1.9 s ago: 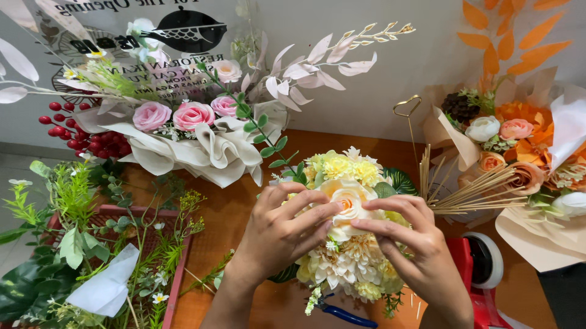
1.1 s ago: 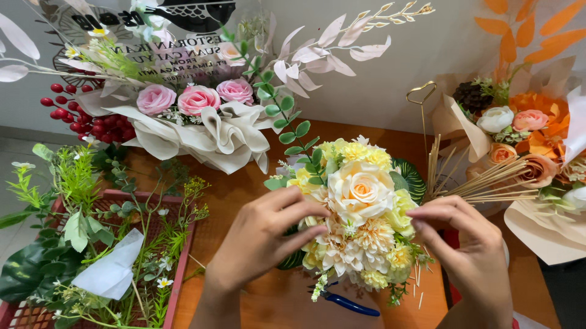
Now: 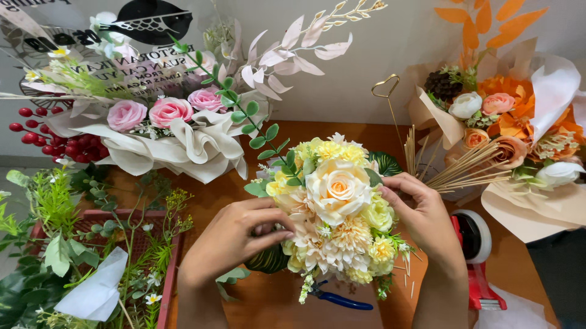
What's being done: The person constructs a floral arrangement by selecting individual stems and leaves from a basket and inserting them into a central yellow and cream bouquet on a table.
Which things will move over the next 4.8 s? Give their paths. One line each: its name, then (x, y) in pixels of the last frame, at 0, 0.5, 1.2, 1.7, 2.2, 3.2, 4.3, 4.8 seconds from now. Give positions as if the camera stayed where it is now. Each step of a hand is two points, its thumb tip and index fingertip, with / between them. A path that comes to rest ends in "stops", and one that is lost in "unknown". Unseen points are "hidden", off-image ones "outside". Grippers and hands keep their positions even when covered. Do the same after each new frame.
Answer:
left hand: (293, 235)/(292, 235) (283, 211)/(280, 211) (305, 240)/(295, 234) (244, 222)/(247, 219) (108, 247)/(115, 239) (82, 259)/(100, 247) (57, 262)/(84, 248) outside
right hand: (383, 191)/(376, 185) (397, 191)/(396, 182) (360, 209)/(367, 201) (399, 220)/(393, 215) (363, 254)/(366, 246) (404, 234)/(404, 211) (328, 239)/(320, 229) (328, 244)/(325, 236)

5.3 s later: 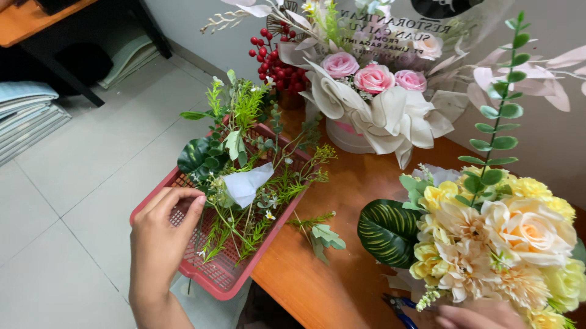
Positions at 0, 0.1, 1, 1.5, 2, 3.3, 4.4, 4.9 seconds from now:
white and cream flower stem with green leaves: (218, 190) (218, 190) (218, 190) (218, 190) (230, 181) (225, 179) (274, 183) (310, 206)
piece of white tissue paper: (246, 184) (246, 184) (246, 184) (284, 169) (292, 172) stops
dark green eucalyptus stem: hidden hidden (217, 151) (191, 113) (198, 119) (201, 124) (203, 145) (226, 153)
left hand: (203, 200)/(203, 199) (202, 204)/(201, 201) (213, 211)/(210, 210) (187, 194)/(184, 191) (196, 192)/(192, 187) (189, 190)/(186, 185) (203, 200)/(207, 197) (292, 240)/(293, 224)
right hand: (434, 321)/(433, 304) (358, 301)/(360, 296) (243, 217)/(258, 209) (282, 193)/(299, 187) (241, 222)/(236, 221) (245, 205)/(251, 200) (296, 214)/(306, 213) (323, 228)/(328, 208)

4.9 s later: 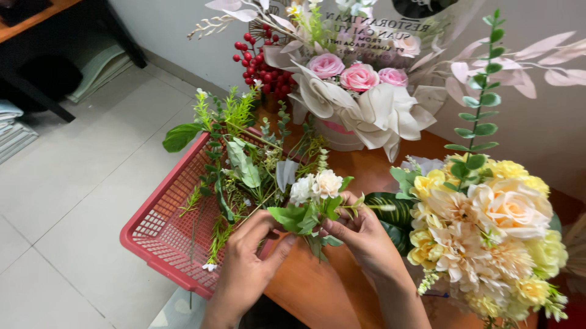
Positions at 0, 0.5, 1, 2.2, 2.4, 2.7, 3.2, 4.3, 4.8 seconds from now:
white and cream flower stem with green leaves: (313, 199) (336, 223) (334, 218) (359, 241) (368, 240) (407, 254) outside (378, 210) (241, 173)
left hand: (295, 236)/(293, 221) (347, 255)/(340, 240) (338, 249)/(330, 236) (360, 277)/(352, 259) (372, 278)/(368, 253) (393, 278)/(387, 248) (481, 263)/(492, 235) (389, 254)/(392, 244) (256, 214)/(252, 203)
right hand: (323, 222)/(325, 203) (361, 248)/(359, 241) (357, 256)/(353, 253) (373, 284)/(374, 273) (390, 287)/(389, 282) (422, 297)/(421, 292) outside (376, 273)/(380, 264) outside/(481, 325)

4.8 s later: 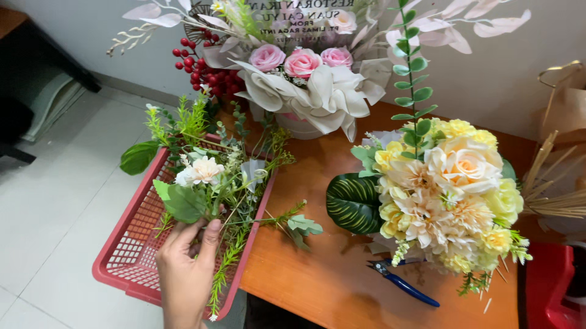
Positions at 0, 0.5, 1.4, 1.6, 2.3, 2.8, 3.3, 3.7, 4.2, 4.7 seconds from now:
white and cream flower stem with green leaves: (197, 186) (199, 189) (215, 195) stops
feathery green sprig with small white flower: (287, 216) (287, 216) (288, 228) (310, 224) (257, 203) (262, 211) (306, 199) (339, 195) (360, 181) (422, 158)
pale green lobed leaf sprig: (303, 227) (303, 227) (306, 261) (326, 267) (282, 242) (239, 213) stops
thin wooden skewer: hidden hidden hidden hidden (282, 276) (282, 276) (314, 281) (342, 286) (382, 292) (445, 244)
left hand: (219, 224)/(216, 214) (205, 221)/(201, 232) (267, 232)/(267, 212) (305, 240)/(293, 204) (248, 225)/(246, 220) (265, 232)/(267, 220) (320, 235)/(313, 204) (340, 237)/(332, 204) (372, 226)/(363, 190) (438, 219)/(426, 168)

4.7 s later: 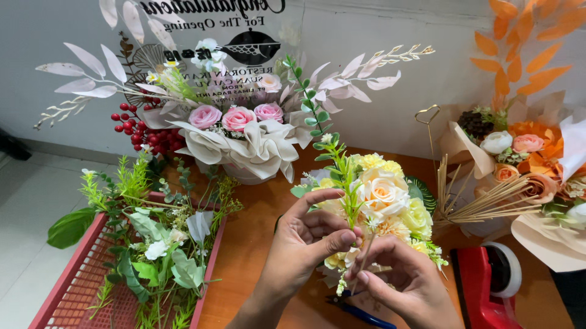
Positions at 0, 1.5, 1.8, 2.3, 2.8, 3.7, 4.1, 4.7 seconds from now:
feathery green sprig with small white flower: (346, 187) (379, 193) (367, 180) (330, 174) (331, 172) (338, 169) (331, 169) (345, 173)
thin wooden skewer: (363, 260) (425, 242) (392, 238) (349, 240) (350, 237) (356, 235) (352, 235) (356, 241)
left hand: (353, 238)/(340, 196) (366, 238)/(364, 214) (359, 228)/(353, 204) (342, 212)/(333, 198) (343, 210)/(335, 198) (350, 217)/(349, 214) (347, 216)/(341, 210) (355, 226)/(356, 219)
right hand: (361, 276)/(361, 267) (427, 247)/(431, 237) (390, 243)/(389, 226) (349, 255)/(345, 242) (351, 250)/(346, 237) (361, 247)/(348, 250) (353, 248)/(344, 241) (354, 254)/(349, 253)

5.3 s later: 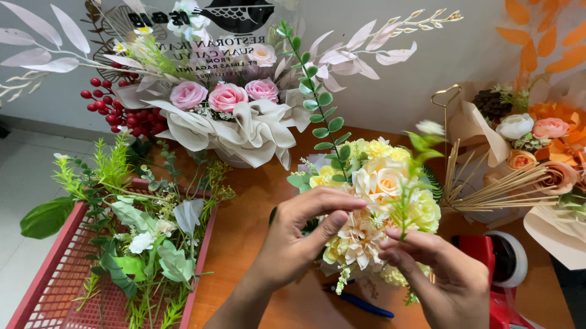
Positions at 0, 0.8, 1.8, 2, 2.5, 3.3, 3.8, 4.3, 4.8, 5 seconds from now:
feathery green sprig with small white flower: (412, 178) (459, 282) (322, 224) (326, 229) (317, 235) (313, 230) (320, 224) (329, 217) stops
thin wooden skewer: (401, 245) (369, 244) hidden hidden hidden hidden hidden hidden hidden hidden
left hand: (348, 218)/(364, 208) (341, 271)/(335, 241) (343, 273)/(333, 252) (344, 272)/(325, 258) (341, 268)/(330, 252) (337, 261)/(322, 255) (326, 242)/(336, 229) (318, 218)/(316, 209) (335, 232)/(335, 184) (375, 240)/(347, 174)
right hand: (389, 258)/(393, 235) (387, 253)/(406, 254) (341, 235)/(338, 223) (345, 235)/(344, 231) (352, 232)/(350, 232) (340, 225)/(335, 232) (411, 226)/(407, 217) (479, 243)/(480, 237) (459, 241)/(450, 227) (429, 234)/(430, 213)

